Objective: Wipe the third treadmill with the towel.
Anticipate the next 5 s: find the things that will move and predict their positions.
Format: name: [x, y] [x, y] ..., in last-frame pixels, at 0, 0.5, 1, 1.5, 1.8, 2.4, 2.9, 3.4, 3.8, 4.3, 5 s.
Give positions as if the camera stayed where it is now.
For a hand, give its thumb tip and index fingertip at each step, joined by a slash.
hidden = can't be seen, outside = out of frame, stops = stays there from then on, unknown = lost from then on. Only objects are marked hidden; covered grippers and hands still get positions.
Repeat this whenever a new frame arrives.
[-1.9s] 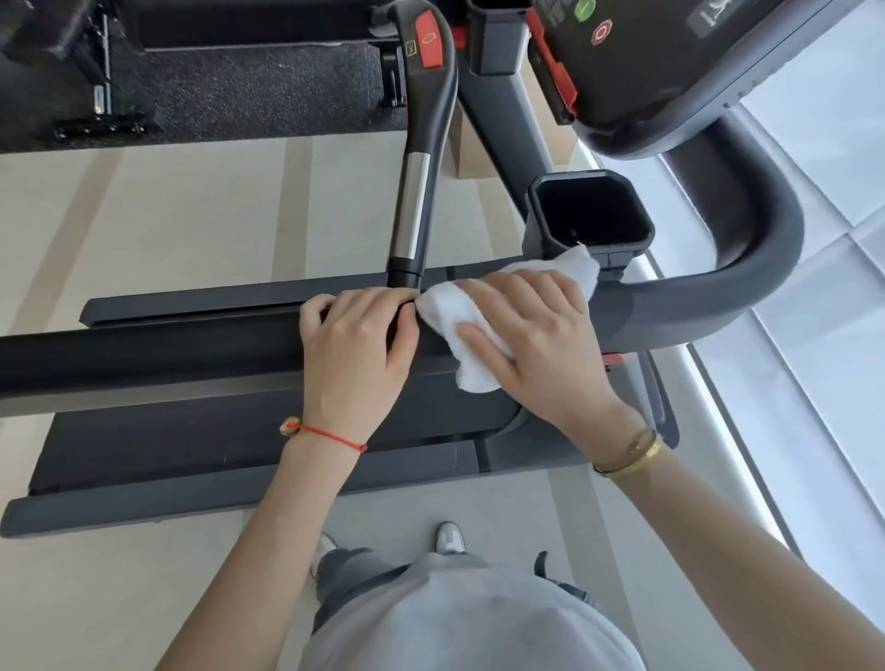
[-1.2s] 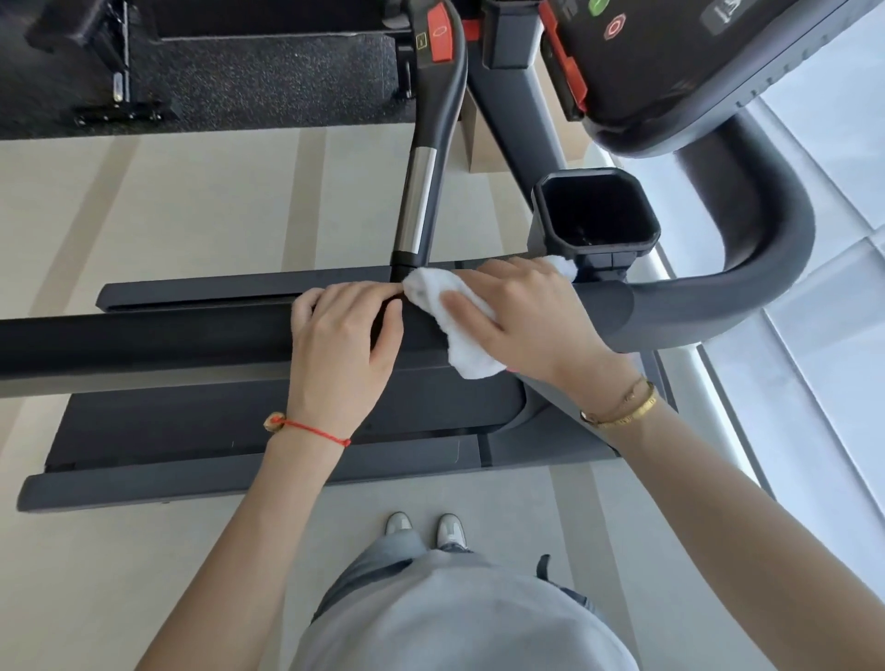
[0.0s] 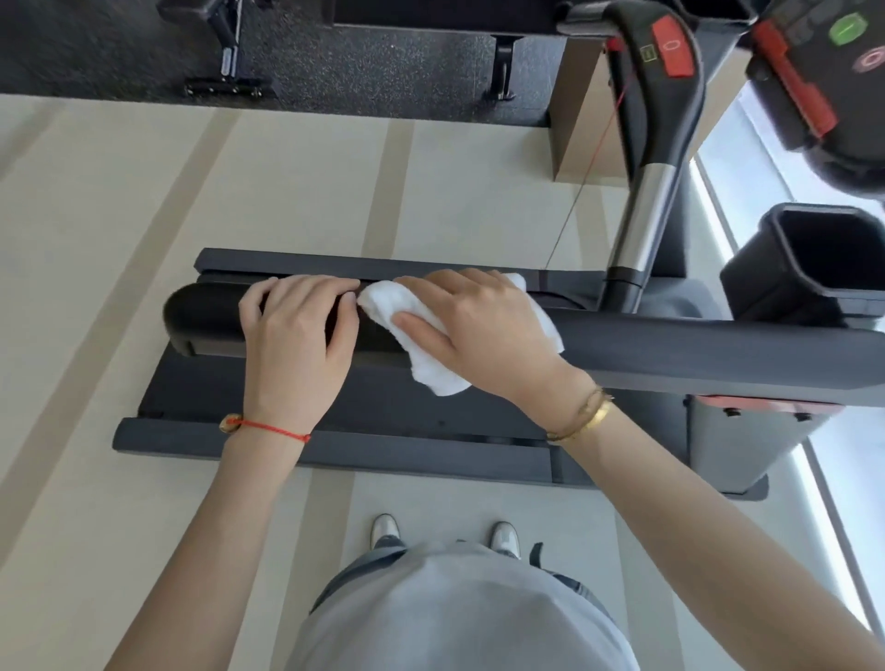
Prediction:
white towel: [442, 329] [340, 317] [330, 307] [346, 305] [308, 317] [309, 313] [407, 318] [567, 333] [699, 346] [820, 351] [874, 293]
left hand: [339, 294]/[350, 289] [248, 286]/[267, 287] [237, 288]/[257, 275] [235, 287]/[252, 274] [233, 289]/[249, 279] [230, 286]/[250, 283] [324, 290]/[342, 287] [500, 303]/[504, 313] [633, 318]/[632, 331] [737, 335]/[729, 323] [783, 260]/[763, 240]
right hand: [406, 307]/[403, 277] [307, 281]/[345, 302] [330, 279]/[357, 298] [355, 298]/[361, 290] [302, 279]/[332, 303] [287, 284]/[314, 302] [384, 305]/[399, 280] [554, 313]/[566, 292] [682, 330]/[687, 304] [797, 352]/[808, 314] [879, 261]/outside

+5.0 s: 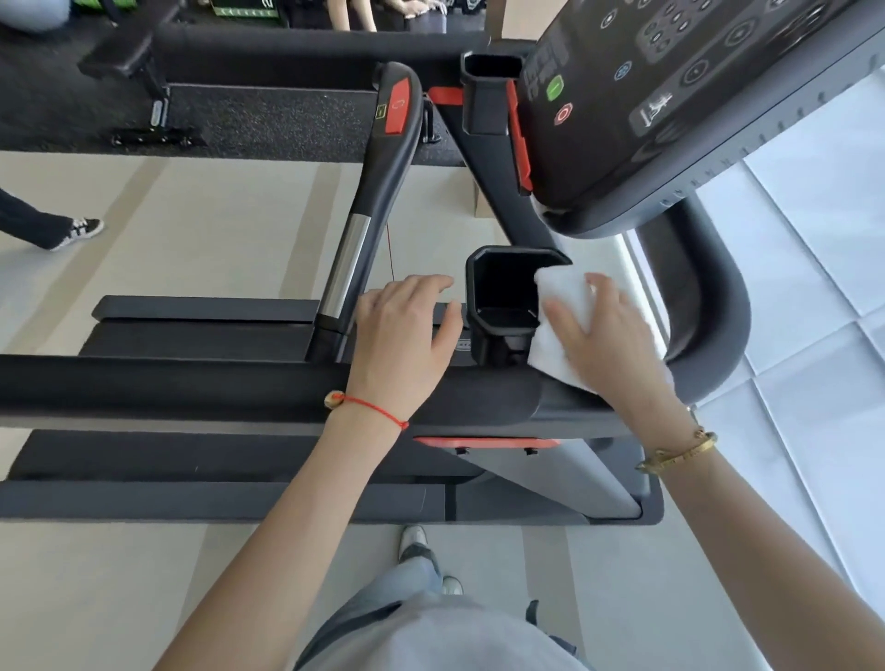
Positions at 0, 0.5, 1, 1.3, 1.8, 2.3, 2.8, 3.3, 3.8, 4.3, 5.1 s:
white towel: [567, 327] [562, 307] [551, 294] [528, 293] [550, 292] [527, 288] [512, 289] [560, 302] [559, 306] [514, 285] [524, 286]
left hand: [449, 302]/[447, 282] [478, 282]/[466, 250] [479, 288]/[469, 257] stops
right hand: [555, 298]/[589, 279] [549, 294]/[574, 258] [536, 280]/[528, 239] [518, 288]/[495, 239] [537, 285]/[534, 240] [517, 273]/[506, 241] [497, 265]/[488, 252] [550, 280]/[563, 265] [547, 293]/[559, 274] [498, 269]/[482, 251] [511, 274]/[494, 238]

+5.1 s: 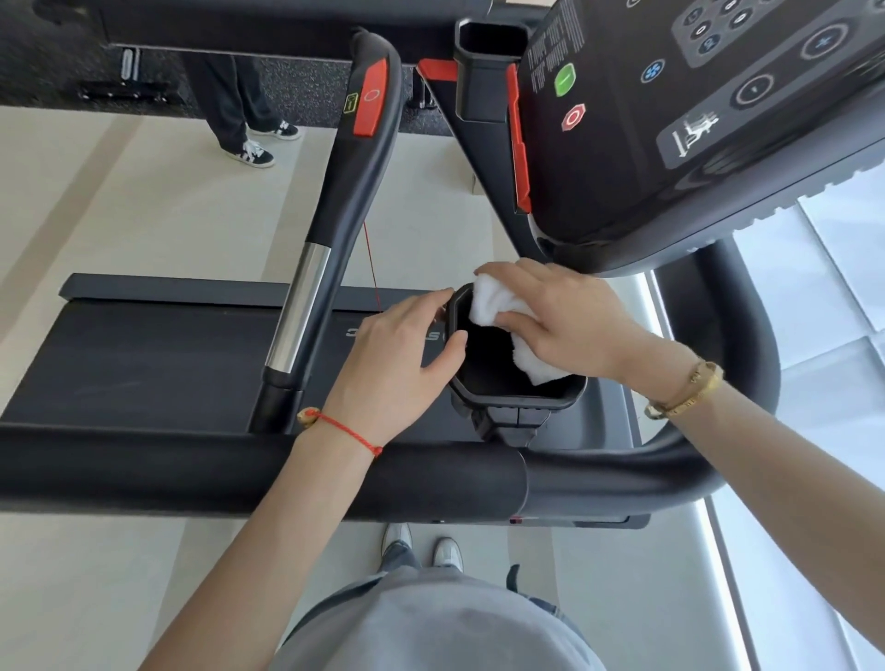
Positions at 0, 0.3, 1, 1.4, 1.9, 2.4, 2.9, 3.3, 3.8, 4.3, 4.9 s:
white towel: [516, 327] [553, 347] [551, 334] [506, 323] [564, 357] [574, 355] [539, 391] [560, 378] [543, 383] [539, 377] [548, 352]
left hand: [460, 333]/[455, 291] [460, 332]/[455, 289] [458, 330]/[451, 288] [459, 332]/[454, 288] [459, 331]/[454, 290] [456, 333]/[451, 289] [439, 316]/[446, 289] [437, 319]/[449, 290] stops
right hand: [501, 313]/[483, 267] [536, 343]/[567, 276] [523, 320]/[545, 279] [486, 304]/[479, 279] [546, 348]/[564, 292] [561, 340]/[563, 301] [503, 414]/[495, 392] [539, 414]/[535, 379] [500, 418]/[512, 397] [486, 395]/[529, 400] [525, 332]/[562, 292]

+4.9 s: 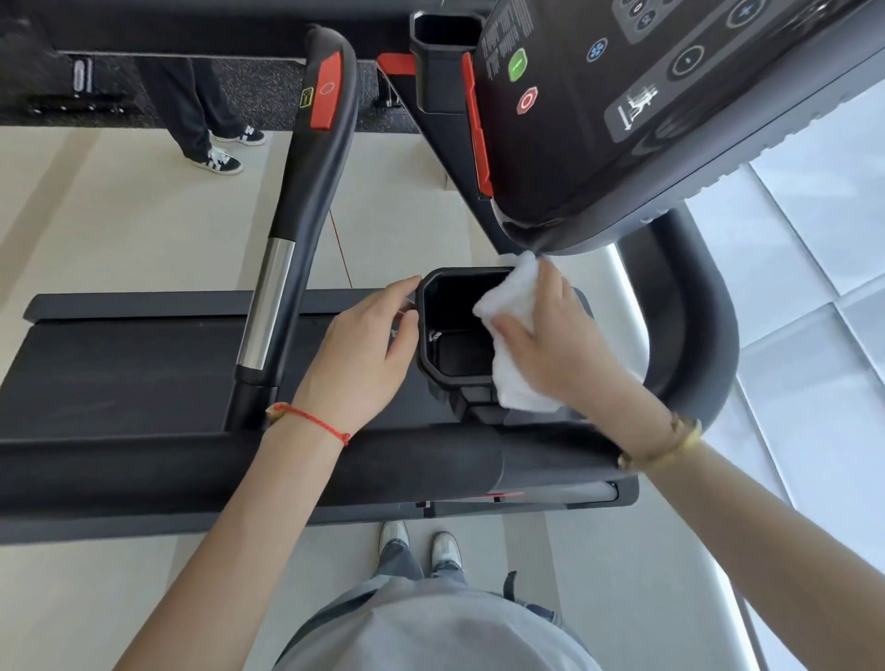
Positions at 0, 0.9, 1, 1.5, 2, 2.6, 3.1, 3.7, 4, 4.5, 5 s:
white towel: [521, 332] [481, 308] [500, 311] [473, 308] [532, 340] [530, 334] [514, 343] [477, 364] [403, 466] [39, 648] outside
left hand: [406, 311]/[420, 274] [416, 310]/[427, 283] [415, 310]/[428, 281] [417, 311]/[426, 280] [420, 313]/[420, 276] [420, 312]/[422, 275] [408, 349]/[413, 312] [306, 445]/[306, 407] [175, 552]/[170, 503] outside outside
right hand: [497, 314]/[531, 273] [456, 303]/[450, 261] [482, 308]/[471, 255] [449, 293]/[443, 259] [515, 330]/[539, 298] [513, 306]/[532, 305] [507, 375]/[478, 325] [417, 380]/[461, 353] [327, 498]/[343, 430] outside outside

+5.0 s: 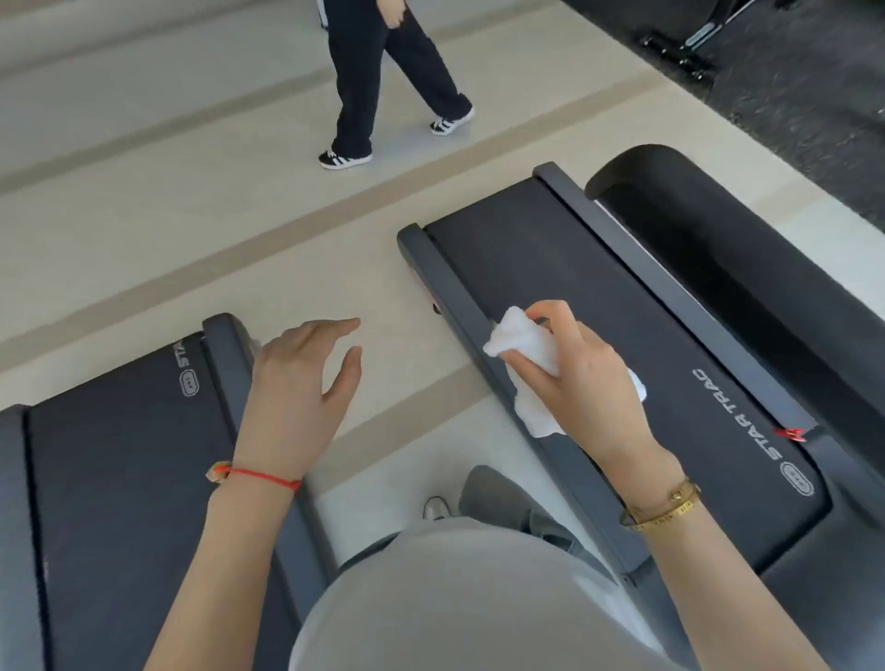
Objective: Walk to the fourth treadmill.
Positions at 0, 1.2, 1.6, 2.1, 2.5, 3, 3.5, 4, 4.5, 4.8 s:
white towel: [542, 368] [375, 26] outside outside outside outside outside outside outside outside
left hand: [352, 354]/[355, 331] [273, 16]/[276, 18] outside outside outside outside outside outside outside outside
right hand: [508, 350]/[531, 324] [355, 12]/[371, 9] outside outside outside outside outside outside outside outside

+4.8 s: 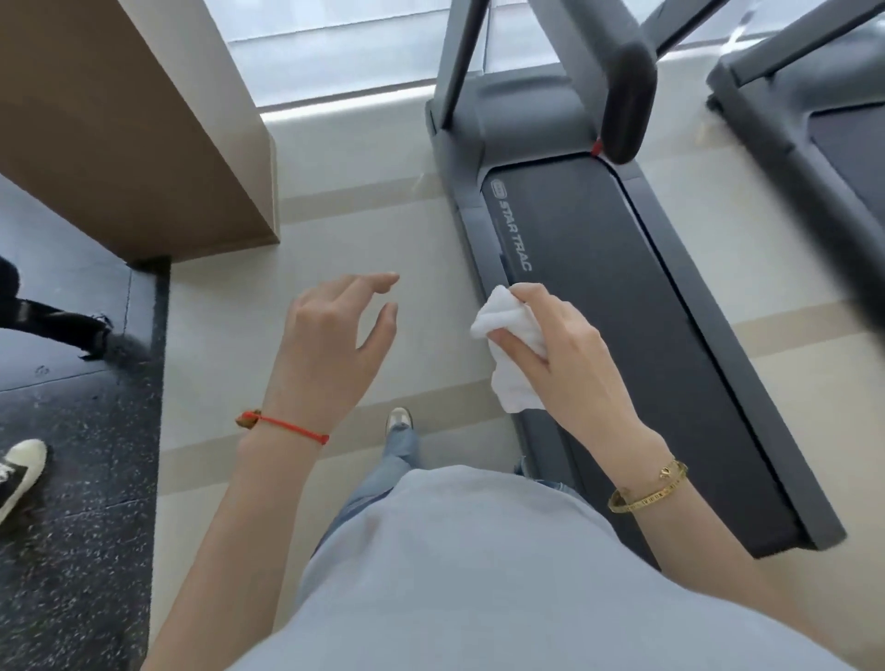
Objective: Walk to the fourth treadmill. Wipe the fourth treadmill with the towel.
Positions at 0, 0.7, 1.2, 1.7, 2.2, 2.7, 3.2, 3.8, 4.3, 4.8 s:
white towel: [514, 344] [529, 123] outside [623, 37] [613, 30] [626, 47] [624, 51] [645, 83] [634, 53] outside
left hand: [386, 309]/[391, 286] [469, 59]/[485, 48] outside outside outside outside outside [597, 4]/[610, 4] outside outside
right hand: [498, 328]/[508, 301] [524, 92]/[547, 88] outside outside/[632, 4] outside/[619, 20] outside/[623, 44] [643, 8]/[654, 39] [672, 30]/[651, 81] outside/[648, 39] outside

